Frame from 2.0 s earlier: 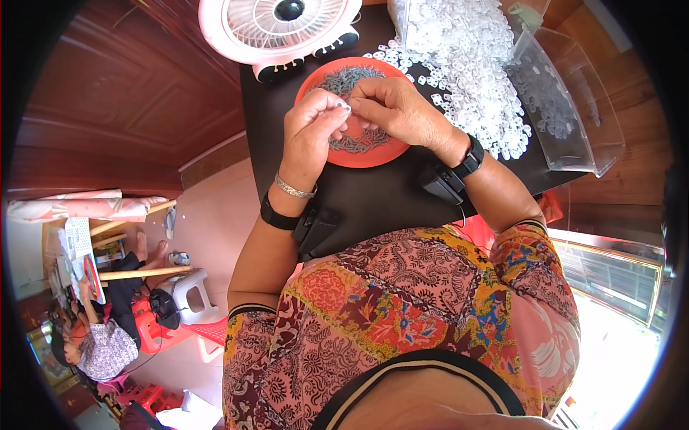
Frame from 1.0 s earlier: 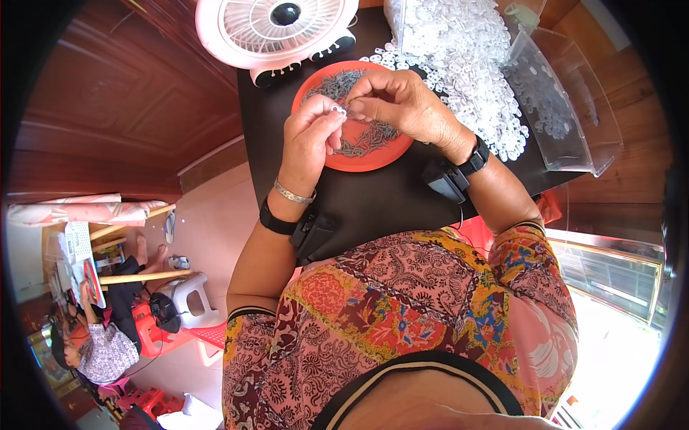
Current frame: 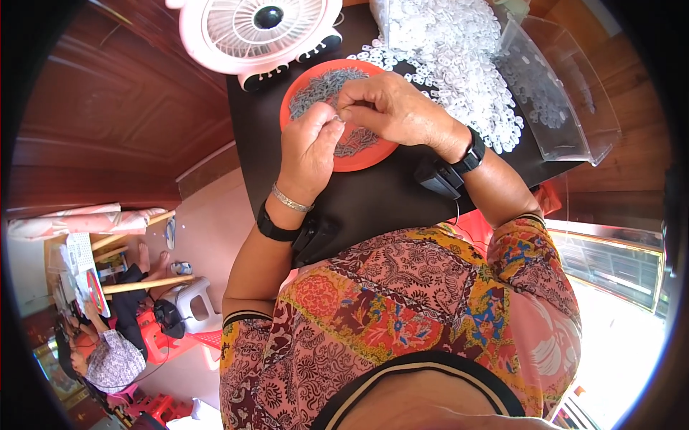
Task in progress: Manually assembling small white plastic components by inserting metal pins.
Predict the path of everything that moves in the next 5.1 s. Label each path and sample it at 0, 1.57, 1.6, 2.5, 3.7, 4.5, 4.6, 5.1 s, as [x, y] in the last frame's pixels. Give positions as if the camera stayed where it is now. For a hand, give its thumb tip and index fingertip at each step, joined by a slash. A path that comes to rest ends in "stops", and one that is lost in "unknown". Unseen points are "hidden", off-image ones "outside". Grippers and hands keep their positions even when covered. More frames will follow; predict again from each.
small white plastic piece: [339, 119] [356, 134] [356, 134] [352, 119] [353, 125] stops
small white plastic piece: hidden hidden hidden [358, 101] [356, 111] [350, 116] [350, 117] [350, 123]
left hand: [339, 120]/[339, 125] [352, 132]/[351, 143] [352, 133]/[351, 144] [346, 118]/[352, 131] [348, 122]/[351, 136] [343, 119]/[350, 132] [346, 120]/[350, 135] [336, 116]/[348, 131]
right hand: [348, 116]/[349, 113] [445, 101]/[442, 94] [445, 103]/[441, 96] [367, 100]/[362, 93] [364, 112]/[358, 107] [355, 132]/[352, 116] [357, 134]/[352, 117] [349, 138]/[341, 110]

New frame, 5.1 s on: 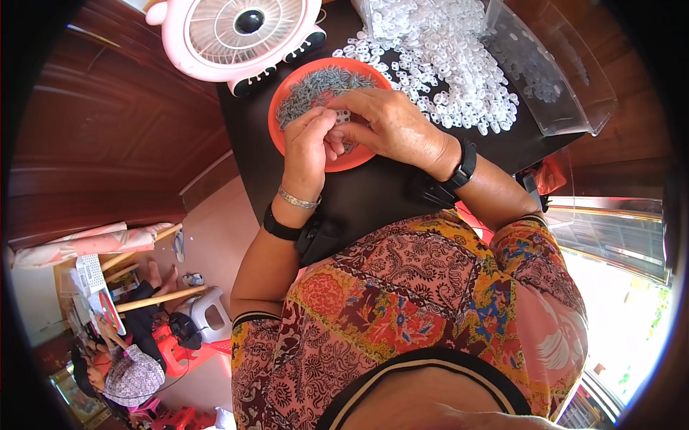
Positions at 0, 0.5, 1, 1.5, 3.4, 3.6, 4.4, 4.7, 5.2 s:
small white plastic piece: [341, 118] [362, 106] [386, 92] [369, 113] hidden hidden hidden hidden hidden
small white plastic piece: [342, 116] [363, 104] [386, 91] [369, 112] hidden hidden hidden hidden hidden
small white plastic piece: hidden hidden hidden hidden hidden hidden hidden [369, 96] [342, 112]
left hand: [328, 111]/[341, 125] [332, 116]/[347, 130] [337, 115]/[357, 122] [343, 117]/[360, 127] unknown
right hand: [343, 131]/[331, 105] [348, 129]/[344, 118] [385, 110]/[378, 85] [371, 127]/[362, 101] [432, 80]/[427, 78] [434, 83]/[427, 80] [417, 80]/[416, 76] [374, 95]/[375, 97] [346, 105]/[351, 114]

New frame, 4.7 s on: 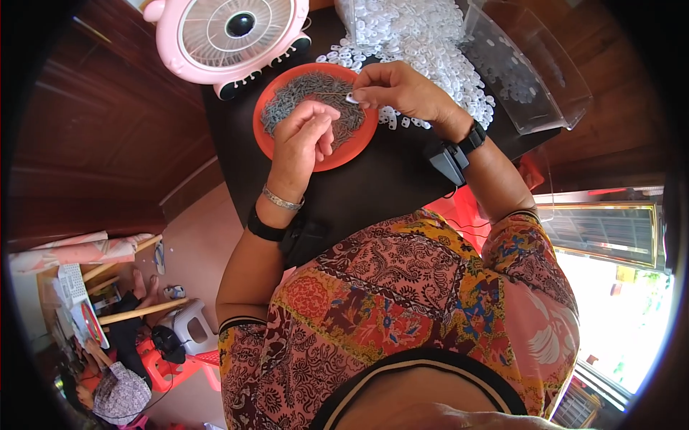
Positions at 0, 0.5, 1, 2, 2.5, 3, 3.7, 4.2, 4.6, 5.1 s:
small white plastic piece: [352, 99] [327, 113] [302, 107] [324, 117] [313, 113] [312, 110] [310, 110] [304, 108] [321, 114] [322, 118]
left hand: [323, 114]/[338, 120] [320, 109]/[326, 122] [298, 105]/[305, 120] [317, 119]/[321, 126] [307, 114]/[318, 121] [311, 113]/[317, 122] [304, 112]/[313, 121] [300, 109]/[308, 121] [319, 113]/[322, 125] [319, 118]/[322, 132]
right hand: [357, 97]/[358, 100] [330, 107]/[335, 116] [330, 142]/[323, 136] [326, 111]/[330, 118] [325, 118]/[328, 122] [326, 114]/[323, 112] [322, 117]/[327, 120] [327, 108]/[328, 109] [331, 110]/[330, 108] [334, 113]/[333, 109]

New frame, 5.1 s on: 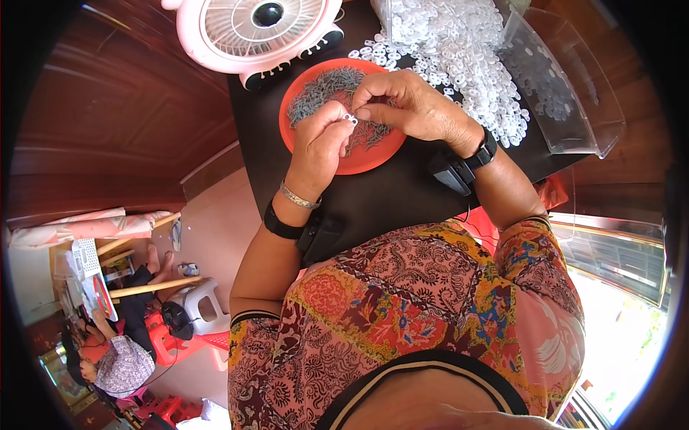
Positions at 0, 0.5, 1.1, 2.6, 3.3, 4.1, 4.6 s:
small white plastic piece: [351, 119] [355, 122] [347, 115] [342, 109] [348, 116] stops
left hand: [348, 119]/[349, 134] [354, 124]/[350, 139] [344, 116]/[344, 131] [339, 112]/[350, 119] [345, 116]/[349, 127] [340, 113]/[350, 123] [339, 109]/[353, 120]
right hand: [363, 115]/[363, 111] [362, 117]/[363, 113] [418, 45]/[420, 45] [358, 100]/[355, 98] [360, 100]/[354, 96] [353, 123]/[343, 107] [352, 133]/[344, 111]

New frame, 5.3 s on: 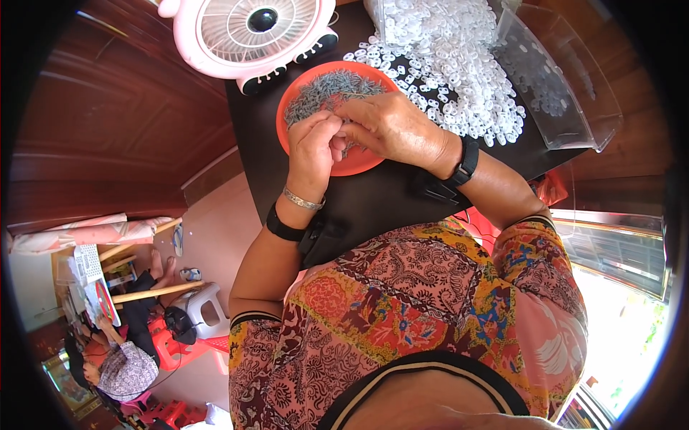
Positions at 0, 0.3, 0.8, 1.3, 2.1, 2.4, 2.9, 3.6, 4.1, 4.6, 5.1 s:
small white plastic piece: hidden hidden hidden hidden [356, 109] [333, 108] [325, 111] [322, 107] [334, 110] [345, 116] [351, 123]
left hand: [333, 117]/[346, 133] [332, 116]/[347, 130] [332, 111]/[348, 125] [335, 112]/[348, 127] [337, 113]/[345, 123] [338, 112]/[341, 122] [320, 108]/[325, 119] [318, 108]/[326, 118] [332, 111]/[336, 122] [344, 117]/[346, 128] [348, 123]/[344, 138]
right hand: [348, 135]/[344, 119] [365, 95]/[365, 80] [518, 16]/[522, 7] [413, 78]/[411, 74] [368, 105]/[364, 99] [345, 112]/[339, 106] [351, 135]/[345, 130] [355, 111]/[355, 106] [353, 98]/[351, 101] [345, 102]/[351, 116] [348, 113]/[357, 125]

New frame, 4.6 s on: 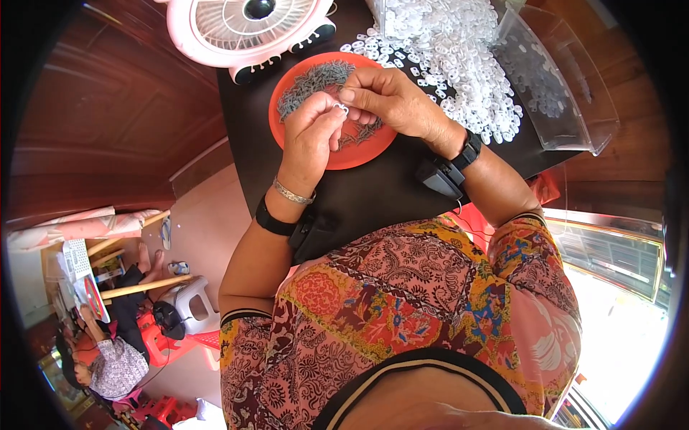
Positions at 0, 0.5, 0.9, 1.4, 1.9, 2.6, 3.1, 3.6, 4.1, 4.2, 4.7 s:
small white plastic piece: hidden hidden hidden hidden hidden [362, 73] [344, 93] [340, 102] [337, 104] [338, 106] hidden
left hand: [339, 108]/[341, 120] [344, 114]/[339, 130] [335, 110]/[341, 121] [335, 108]/[340, 123] [332, 107]/[336, 121] [330, 104]/[336, 116] [333, 107]/[338, 116] [334, 109]/[342, 122] [325, 104]/[338, 114] stops
right hand: [342, 93]/[347, 108] [344, 104]/[353, 118] [339, 105]/[349, 112] [338, 106]/[347, 114] [379, 47]/[384, 54] [368, 69]/[357, 65] [353, 91]/[342, 85] [348, 101]/[339, 96] [346, 120]/[336, 99] [347, 120]/[335, 100] [341, 120]/[336, 105]

